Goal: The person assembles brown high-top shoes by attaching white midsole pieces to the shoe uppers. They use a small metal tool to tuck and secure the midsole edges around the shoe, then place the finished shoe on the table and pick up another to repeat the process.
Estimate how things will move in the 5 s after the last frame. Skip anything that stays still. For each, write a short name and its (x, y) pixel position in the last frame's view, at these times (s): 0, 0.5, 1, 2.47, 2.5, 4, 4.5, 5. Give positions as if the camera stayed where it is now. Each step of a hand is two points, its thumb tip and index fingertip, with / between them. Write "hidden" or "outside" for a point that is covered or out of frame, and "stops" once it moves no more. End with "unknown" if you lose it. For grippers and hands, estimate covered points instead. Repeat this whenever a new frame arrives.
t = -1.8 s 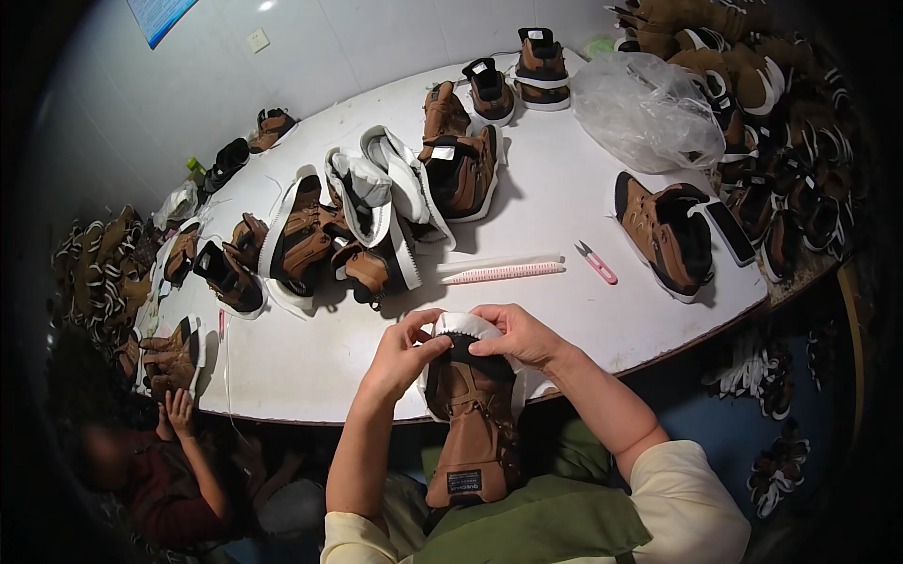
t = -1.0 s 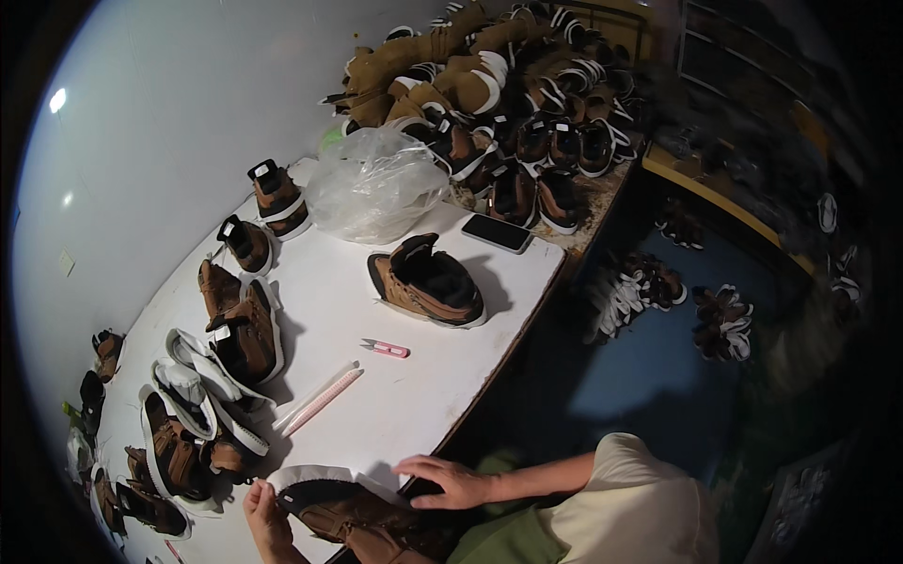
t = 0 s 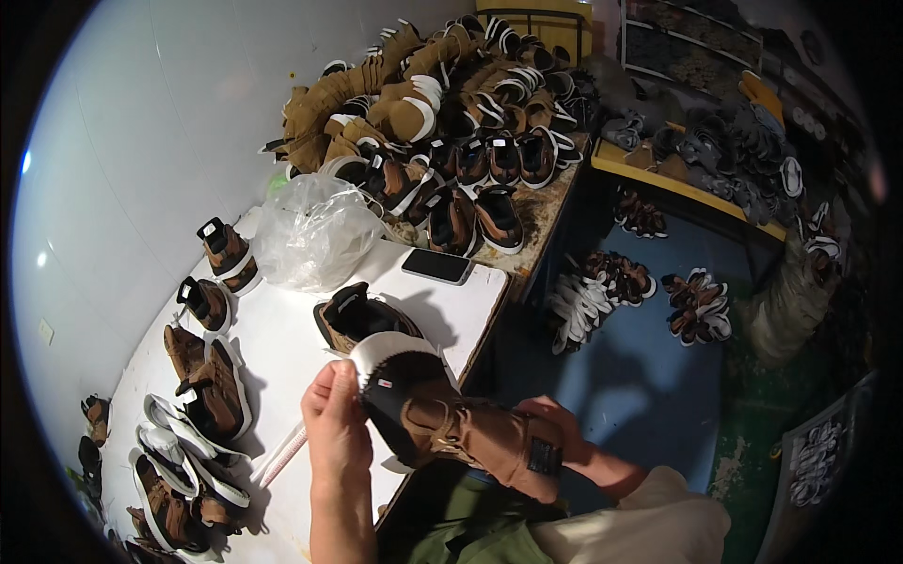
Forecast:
brown high-top shoe with white sole: (451, 423) (476, 406) (569, 293) hidden hidden hidden hidden hidden
pink and white strips: (279, 455) (279, 455) (279, 455) (279, 455) (279, 455) (270, 462) (263, 396) (264, 381)
left hand: (343, 359)/(358, 378) (365, 358)/(385, 363) (406, 410)/(405, 401) (435, 471)/(420, 452) (435, 468)/(421, 449) (286, 526)/(279, 521) (305, 548)/(298, 545) (305, 545)/(298, 543)
right hand: (515, 452)/(516, 408) (540, 421)/(538, 397) (599, 340)/(595, 327) (557, 201)/(557, 199) (561, 203)/(560, 201) (310, 445)/(291, 430) (307, 373)/(295, 370) (233, 410)/(220, 400)

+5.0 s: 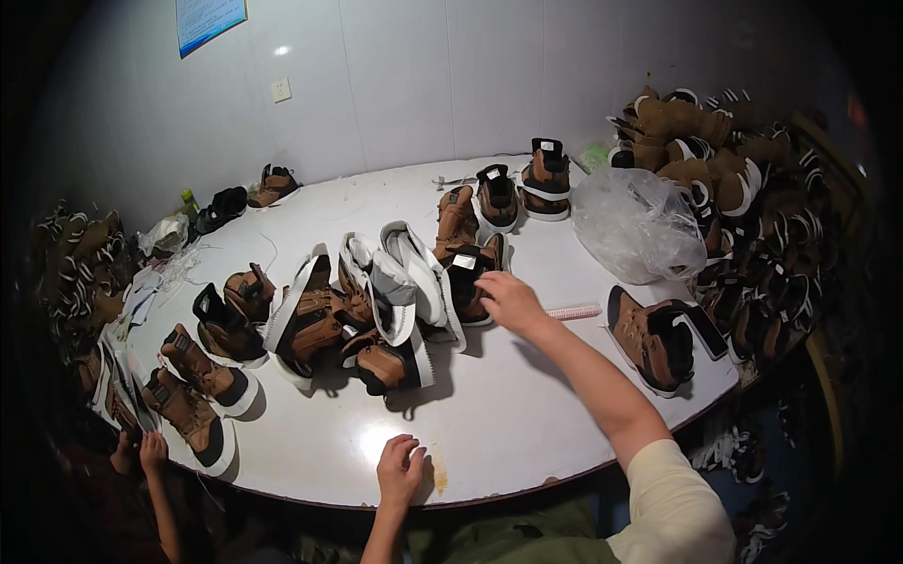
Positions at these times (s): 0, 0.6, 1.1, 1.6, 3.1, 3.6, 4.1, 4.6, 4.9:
brown high-top shoe with white sole: (474, 279) (478, 278) (489, 317) (496, 319) (496, 319) (496, 319) (495, 323) (526, 329) (518, 419)
brown high-top shoe with white sole: (456, 220) (456, 220) (456, 220) (456, 220) (463, 251) stops
left hand: (421, 450)/(417, 444) (412, 449)/(410, 443) (438, 473)/(432, 463) (432, 478)/(429, 472) (430, 483)/(429, 476) (433, 473)/(430, 469) (434, 470)/(430, 468) (418, 439)/(429, 422) (483, 446)/(485, 426)
right hand: (487, 303)/(484, 286) (457, 316)/(464, 309) (496, 348)/(497, 338) (478, 208)/(484, 185) (450, 250)/(452, 247) (496, 194)/(500, 188) (511, 309)/(503, 282) (590, 340)/(583, 326) (595, 437)/(588, 435)

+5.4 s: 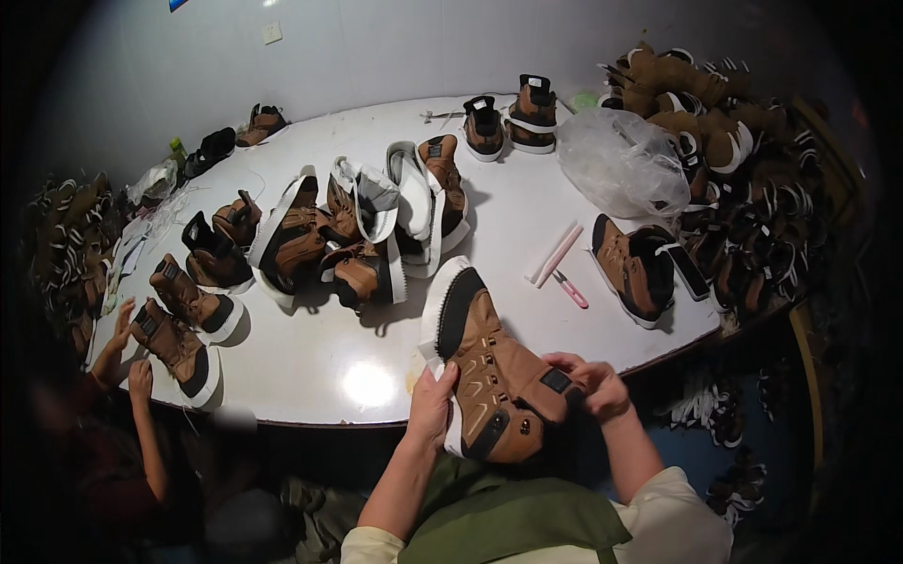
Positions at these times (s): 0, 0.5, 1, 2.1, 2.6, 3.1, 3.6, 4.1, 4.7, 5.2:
brown high-top shoe with white sole: (490, 369) (491, 375) (501, 391) (502, 394) (498, 395) (491, 402) stops
left hand: (455, 362)/(459, 346) (442, 369)/(454, 353) (422, 364)/(445, 360) (440, 376)/(431, 367) (436, 373)/(431, 376) (443, 377)/(441, 382) (448, 384)/(441, 378) (449, 380)/(444, 376) (438, 396)/(435, 397) (434, 391)/(429, 388)
right hand: (585, 395)/(572, 365) (495, 349)/(460, 357) (484, 374)/(468, 379) (486, 381)/(478, 381) (508, 358)/(491, 363) (459, 355)/(463, 314) (475, 348)/(458, 342) (479, 347)/(458, 343) (475, 345)/(456, 340) (470, 339)/(454, 334)

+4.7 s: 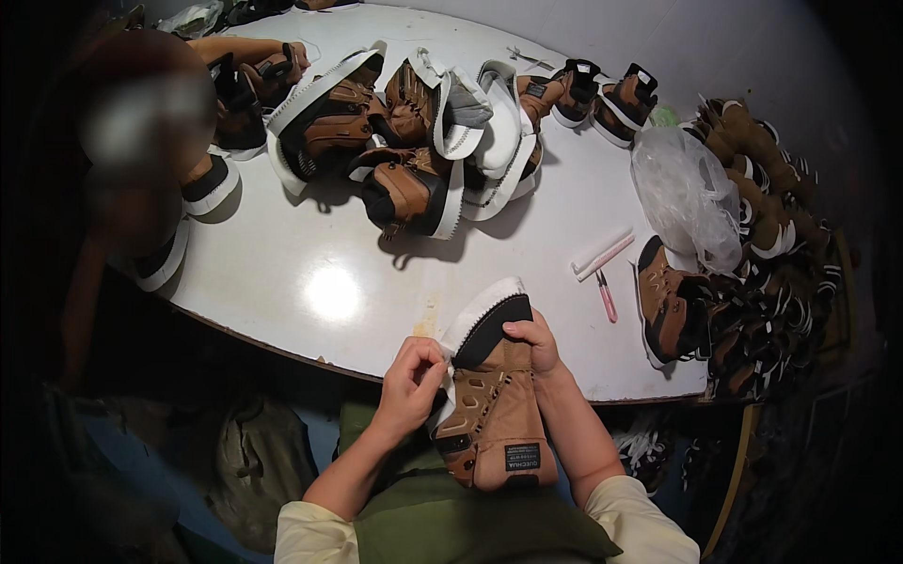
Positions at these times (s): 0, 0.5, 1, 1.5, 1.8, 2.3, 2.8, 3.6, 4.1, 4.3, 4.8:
brown high-top shoe with white sole: (497, 392) (491, 387) (476, 382) (474, 383) (477, 389) (483, 387) (497, 386) (479, 388) stops
left hand: (443, 365)/(439, 365) (437, 356)/(433, 350) (446, 349)/(435, 344) (437, 345)/(433, 340) (425, 350)/(426, 353) (410, 359)/(404, 350) (454, 360)/(457, 331) (430, 359)/(429, 352) (438, 357)/(422, 338) (436, 360)/(428, 340) (430, 357)/(426, 353)
right hand: (508, 324)/(485, 307) (502, 314)/(482, 299) (489, 310)/(468, 299) (490, 309)/(473, 298) (488, 310)/(468, 297) (488, 312)/(466, 303) (511, 298)/(486, 294) (490, 304)/(471, 298) (486, 303)/(468, 296) (487, 299)/(469, 292) (548, 296)/(557, 270)

